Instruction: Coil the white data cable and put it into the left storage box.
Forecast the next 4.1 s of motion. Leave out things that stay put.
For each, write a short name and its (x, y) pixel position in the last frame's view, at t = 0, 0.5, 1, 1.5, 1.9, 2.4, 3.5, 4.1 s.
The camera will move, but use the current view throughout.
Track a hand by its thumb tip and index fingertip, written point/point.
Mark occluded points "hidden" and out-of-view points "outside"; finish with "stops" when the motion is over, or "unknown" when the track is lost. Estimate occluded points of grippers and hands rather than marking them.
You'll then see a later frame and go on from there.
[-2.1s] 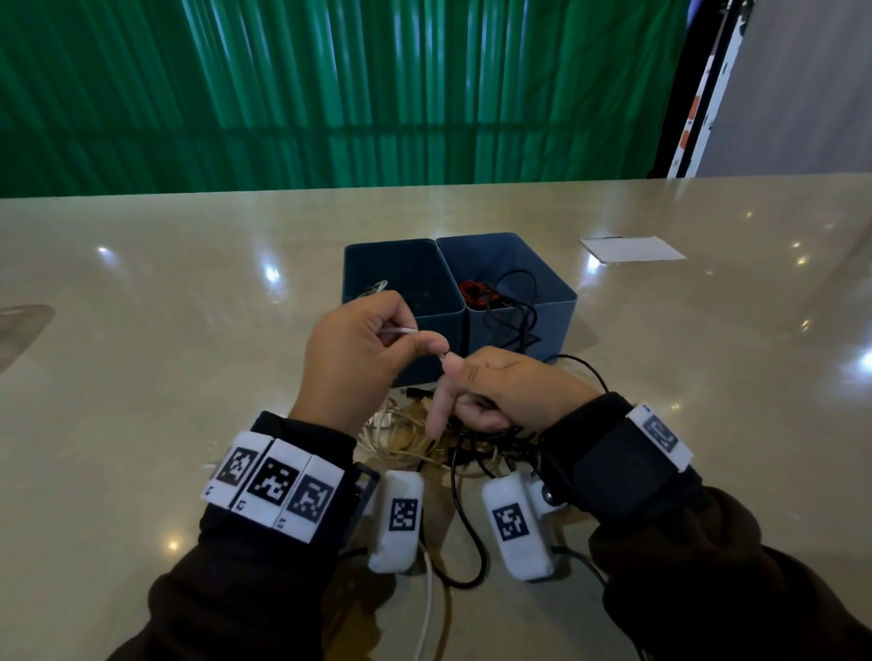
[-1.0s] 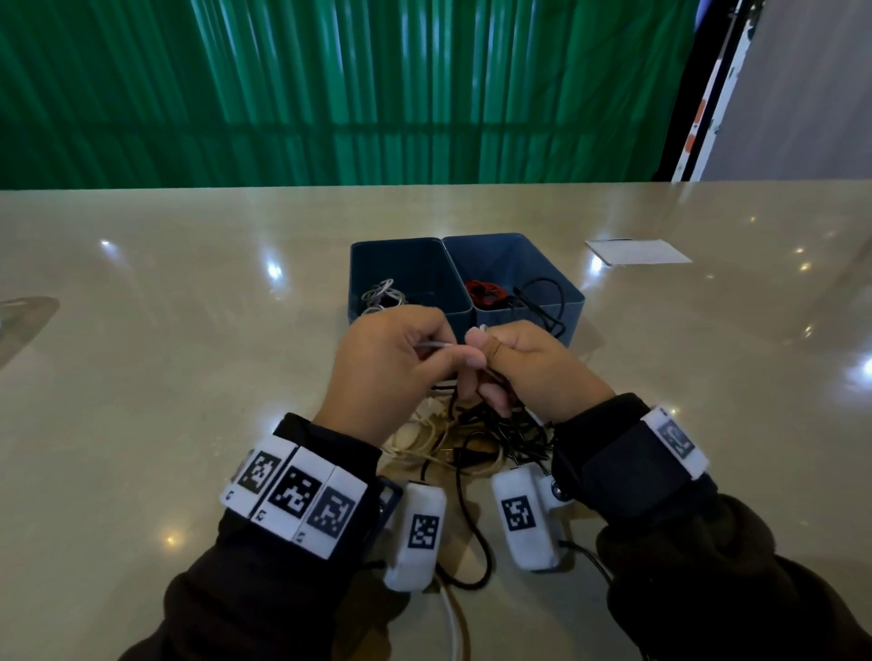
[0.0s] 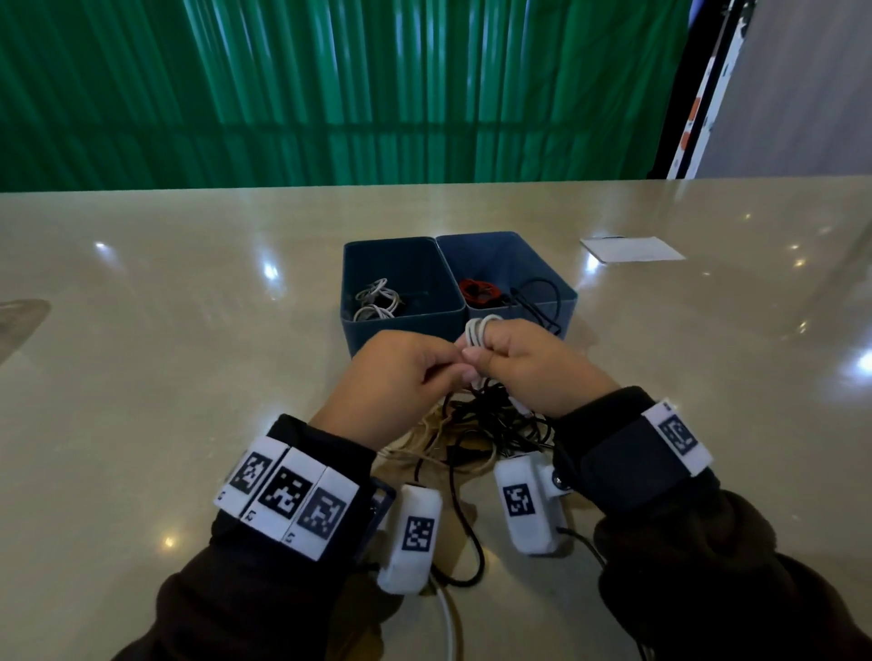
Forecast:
white data cable: (478, 334) (475, 352) (462, 333) (493, 307) (503, 319) (458, 364) (485, 319) (504, 303)
left hand: (475, 367)/(473, 385) (471, 368)/(455, 380) (413, 304)/(425, 335) (440, 337)/(475, 337) (475, 391)/(490, 394) (456, 404)/(440, 410) (420, 313)/(433, 321) (370, 277)/(386, 286)
right hand: (463, 350)/(455, 374) (473, 337)/(486, 390) (469, 335)/(466, 382) (527, 272)/(503, 308) (488, 295)/(459, 310) (439, 382)/(457, 412) (464, 333)/(471, 345) (495, 313)/(490, 325)

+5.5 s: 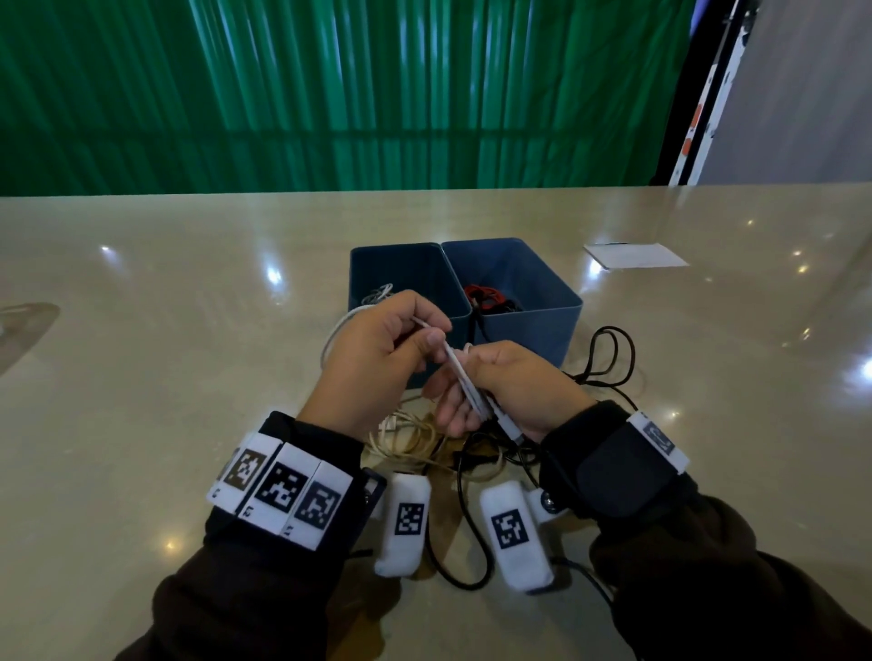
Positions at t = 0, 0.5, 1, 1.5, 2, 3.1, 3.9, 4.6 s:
white data cable: (466, 380) (475, 353) (521, 321) (501, 393) (476, 372) (475, 368) (474, 362) (457, 360)
left hand: (436, 328)/(450, 330) (440, 337)/(450, 368) (488, 394)/(475, 419) (480, 376)/(470, 396) (466, 340)/(451, 369) (454, 340)/(476, 360) (469, 360)/(479, 351) (446, 346)/(440, 314)
right hand: (445, 348)/(429, 396) (488, 302)/(476, 353) (504, 301)/(477, 315) (467, 347)/(471, 410) (480, 318)/(474, 350) (477, 318)/(479, 328) (477, 315)/(474, 318) (454, 371)/(433, 319)

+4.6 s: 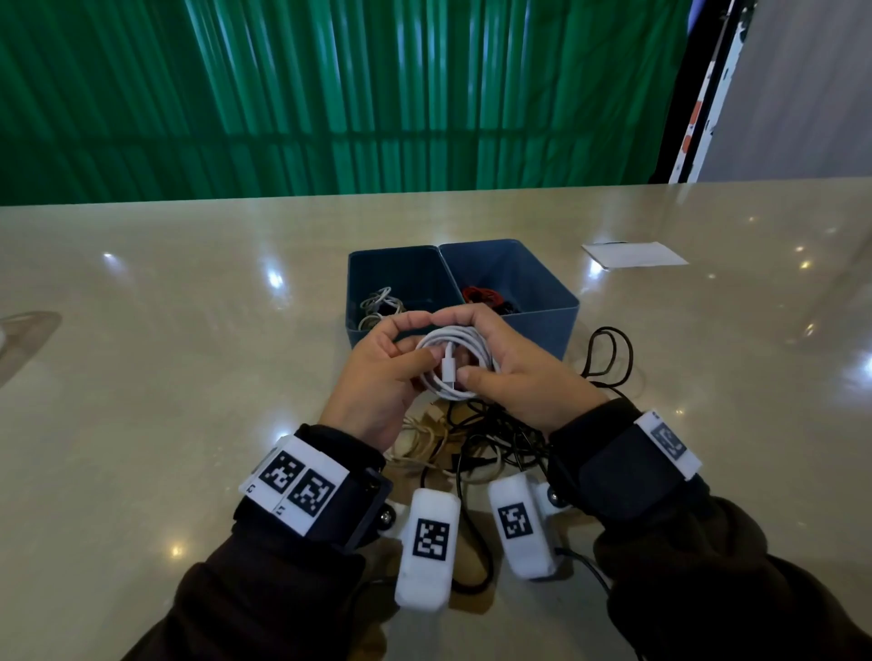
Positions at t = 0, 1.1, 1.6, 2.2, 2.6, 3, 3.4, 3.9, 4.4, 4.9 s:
white data cable: (454, 363) (451, 363) (453, 363) (441, 359) (442, 363) (451, 367) (442, 361) (433, 360) (442, 354) (466, 347)
left hand: (443, 348)/(437, 316) (429, 316)/(454, 329) (438, 322)/(451, 329) (414, 307)/(435, 322) (432, 309)/(458, 322) (450, 318)/(474, 310) (436, 330)/(453, 327) (431, 322)/(447, 323) (434, 317)/(443, 322) (470, 347)/(468, 325)
right hand: (451, 373)/(429, 322) (447, 330)/(451, 350) (458, 328)/(466, 366) (461, 332)/(440, 353) (460, 335)/(430, 345) (461, 327)/(433, 347) (491, 315)/(473, 329) (450, 345)/(450, 341) (441, 347)/(441, 357) (470, 339)/(480, 341)

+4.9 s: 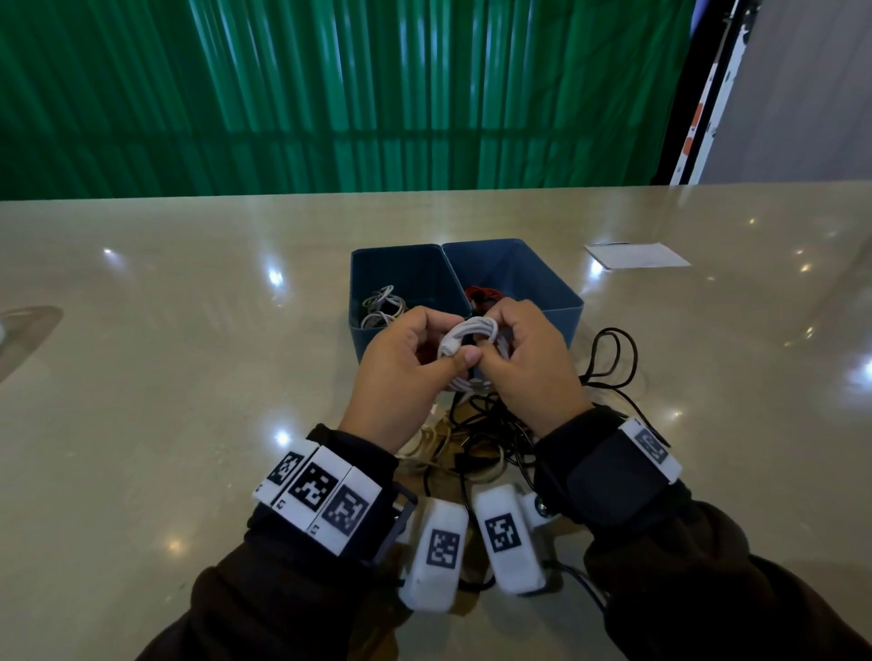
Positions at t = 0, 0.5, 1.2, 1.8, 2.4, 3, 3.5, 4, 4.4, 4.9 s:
white data cable: (470, 348) (457, 353) (466, 351) (474, 366) (447, 272) (387, 262) (397, 293) stops
left hand: (474, 348)/(472, 326) (431, 314)/(455, 326) (444, 334)/(456, 318) (420, 320)/(436, 322) (357, 316)/(360, 301) (363, 322)/(362, 306) (365, 323)/(362, 304) (363, 323)/(361, 304) (365, 321)/(366, 304) (383, 312)/(403, 309)
right hand: (474, 340)/(484, 342) (457, 342)/(464, 351) (474, 332)/(465, 311) (481, 333)/(475, 326) (474, 250)/(471, 242) (378, 225)/(395, 227) (415, 282)/(423, 279) (398, 272)/(410, 276) (405, 216)/(405, 231) (453, 405)/(439, 399)

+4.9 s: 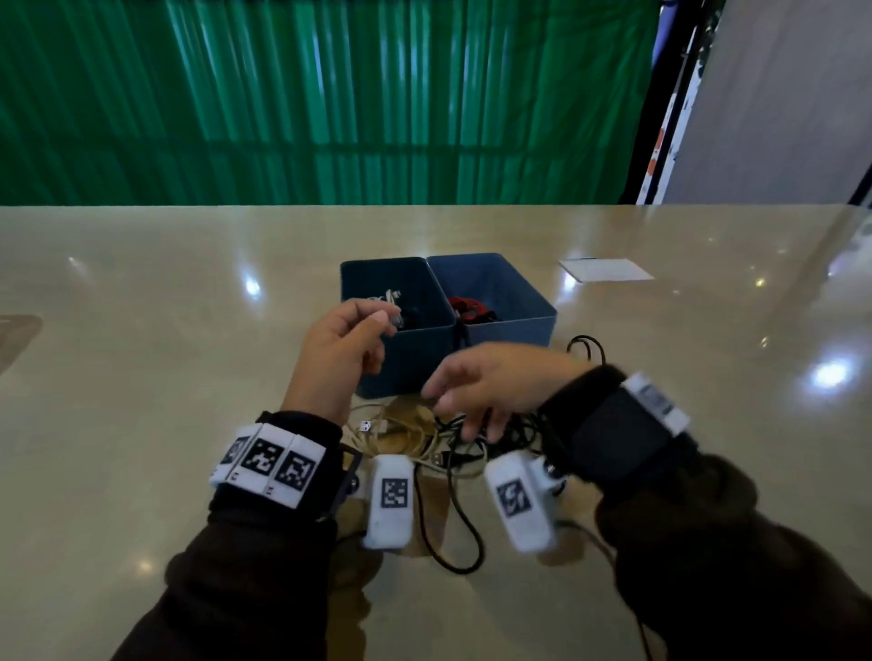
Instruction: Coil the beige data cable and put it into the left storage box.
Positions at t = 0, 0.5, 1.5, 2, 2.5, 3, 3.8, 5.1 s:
beige data cable: (399, 435) (369, 432) (428, 353) (433, 357) (456, 358) (454, 337) (465, 361) (484, 376)
left hand: (376, 319)/(395, 316) (361, 323)/(378, 329) (411, 331)/(429, 343) (414, 328)/(426, 351) (430, 341)/(436, 346) (397, 324)/(414, 340) (412, 343)/(422, 361) (481, 404)/(481, 389)
right hand: (441, 404)/(428, 399) (402, 471)/(391, 451) (434, 332)/(433, 331) (440, 345)/(428, 339) (467, 327)/(452, 327) (483, 317)/(469, 320) (502, 304)/(497, 335) (480, 339)/(467, 332)

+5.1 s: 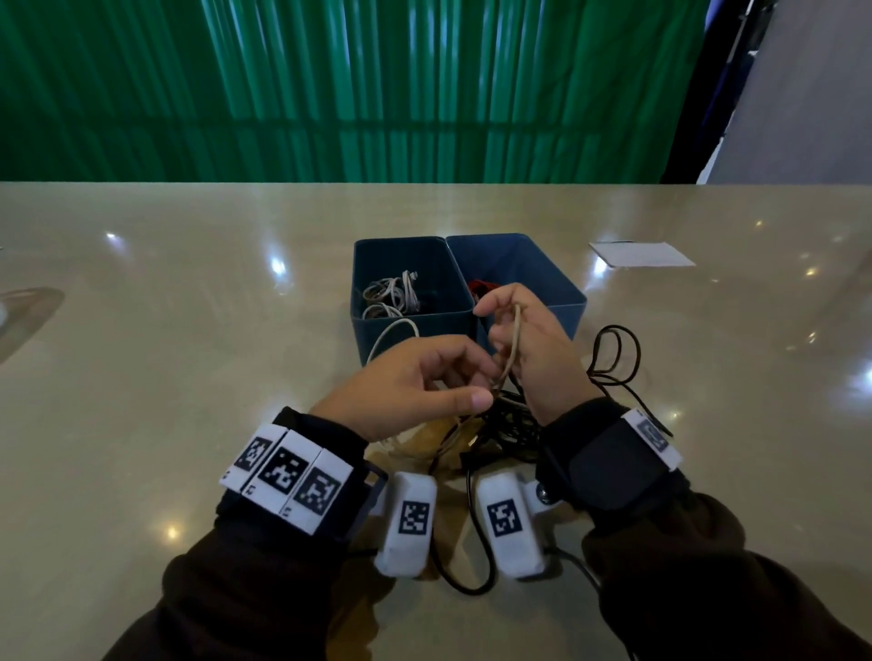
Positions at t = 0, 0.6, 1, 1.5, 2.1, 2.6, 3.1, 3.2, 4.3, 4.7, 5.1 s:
beige data cable: (501, 368) (452, 350) (435, 362) (484, 376) (540, 375) (440, 320) (480, 351) (490, 357) (505, 363) (461, 376) (463, 340)
left hand: (495, 400)/(496, 383) (414, 308)/(420, 313) (415, 289)/(427, 296) (472, 344)/(465, 338) (524, 417)/(517, 414) (341, 274)/(366, 316) (456, 369)/(457, 401) (472, 381)/(471, 412) (492, 400)/(491, 431) (470, 356)/(450, 371) (448, 321)/(448, 341)
right hand: (498, 327)/(483, 319) (504, 311)/(486, 337) (439, 364)/(453, 358) (450, 338)/(453, 320) (511, 313)/(504, 300) (476, 340)/(477, 370) (552, 269)/(531, 268) (563, 264)/(548, 274) (555, 274)/(513, 262) (459, 351)/(455, 384) (472, 328)/(476, 390)

